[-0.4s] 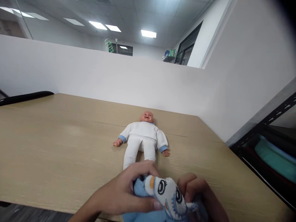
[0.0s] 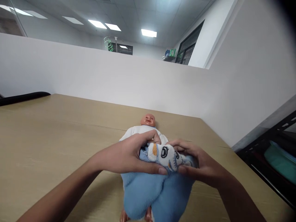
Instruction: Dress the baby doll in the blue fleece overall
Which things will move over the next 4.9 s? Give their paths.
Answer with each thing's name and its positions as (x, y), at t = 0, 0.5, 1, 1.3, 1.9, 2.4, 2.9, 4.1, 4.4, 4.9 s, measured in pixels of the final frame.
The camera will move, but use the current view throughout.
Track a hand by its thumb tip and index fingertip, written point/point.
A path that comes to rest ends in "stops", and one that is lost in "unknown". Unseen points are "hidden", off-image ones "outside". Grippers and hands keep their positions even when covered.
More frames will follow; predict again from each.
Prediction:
blue fleece overall: (158, 179) (149, 155) (148, 149) (148, 147) (151, 146) (153, 144) (151, 143) (148, 148) (147, 150) (154, 142)
left hand: (168, 177)/(160, 153) (157, 150)/(158, 140) (151, 133)/(155, 127) (150, 131)/(157, 123) (154, 134)/(155, 130) (152, 135)/(151, 129) (152, 124)/(153, 124) (148, 138)/(151, 136) (151, 128)/(153, 130) (147, 134)/(144, 138)
right hand: (179, 172)/(167, 150) (165, 149)/(158, 135) (164, 152)/(158, 140) (162, 152)/(153, 129) (166, 137)/(174, 133) (168, 139)/(172, 135) (171, 135)/(168, 137) (158, 152)/(149, 135) (157, 170)/(143, 152) (159, 151)/(150, 148)

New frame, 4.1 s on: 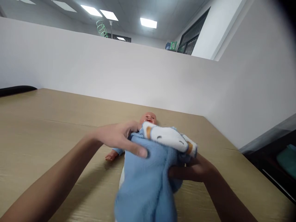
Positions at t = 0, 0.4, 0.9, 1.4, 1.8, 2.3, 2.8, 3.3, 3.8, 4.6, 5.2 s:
blue fleece overall: (152, 168) (150, 169) (160, 159) (165, 180) outside (144, 210) (148, 198) outside outside (148, 201) (151, 199)
left hand: (151, 154)/(155, 148) (156, 138)/(158, 138) (150, 149)/(145, 153) (149, 175)/(147, 169) outside/(149, 203) (133, 189)/(135, 175) (132, 189)/(133, 175) outside/(130, 204) (124, 214)/(124, 194) (120, 200)/(128, 171) (160, 180)/(160, 176)
right hand: (167, 175)/(151, 145) (166, 202)/(143, 169) (168, 172)/(153, 163) (178, 190)/(149, 161) (153, 204)/(145, 185) (146, 198)/(143, 192) (147, 181)/(150, 180) outside/(141, 210) outside/(136, 187) (160, 174)/(156, 171) (160, 193)/(159, 186)

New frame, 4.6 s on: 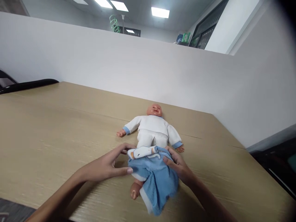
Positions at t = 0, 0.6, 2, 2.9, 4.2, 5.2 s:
blue fleece overall: (154, 174) (156, 173) (164, 171) (163, 159) (158, 174) (152, 155)
left hand: (133, 169)/(138, 151) (165, 158)/(164, 157) (148, 183)/(161, 178) (162, 176)/(170, 164) (159, 177)/(168, 163) (145, 140)/(145, 138)
right hand: (164, 156)/(161, 155) (164, 171)/(163, 167) (178, 160)/(167, 158) (174, 154)/(167, 148) (175, 185)/(179, 173) (168, 142)/(167, 145)

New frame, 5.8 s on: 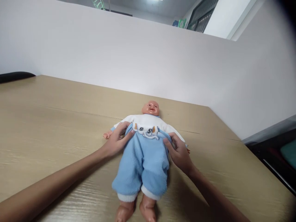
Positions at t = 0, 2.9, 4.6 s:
left hand: (136, 131)/(135, 130) (132, 131)/(134, 130) (130, 135)/(132, 136)

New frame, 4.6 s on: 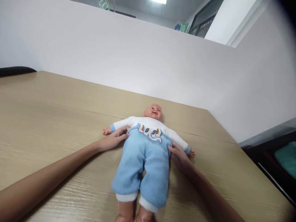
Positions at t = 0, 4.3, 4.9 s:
left hand: (131, 134)/(133, 135) (130, 127)/(130, 129) (135, 124)/(133, 130)
right hand: (169, 146)/(164, 137) (175, 145)/(170, 145) (164, 136)/(165, 141)

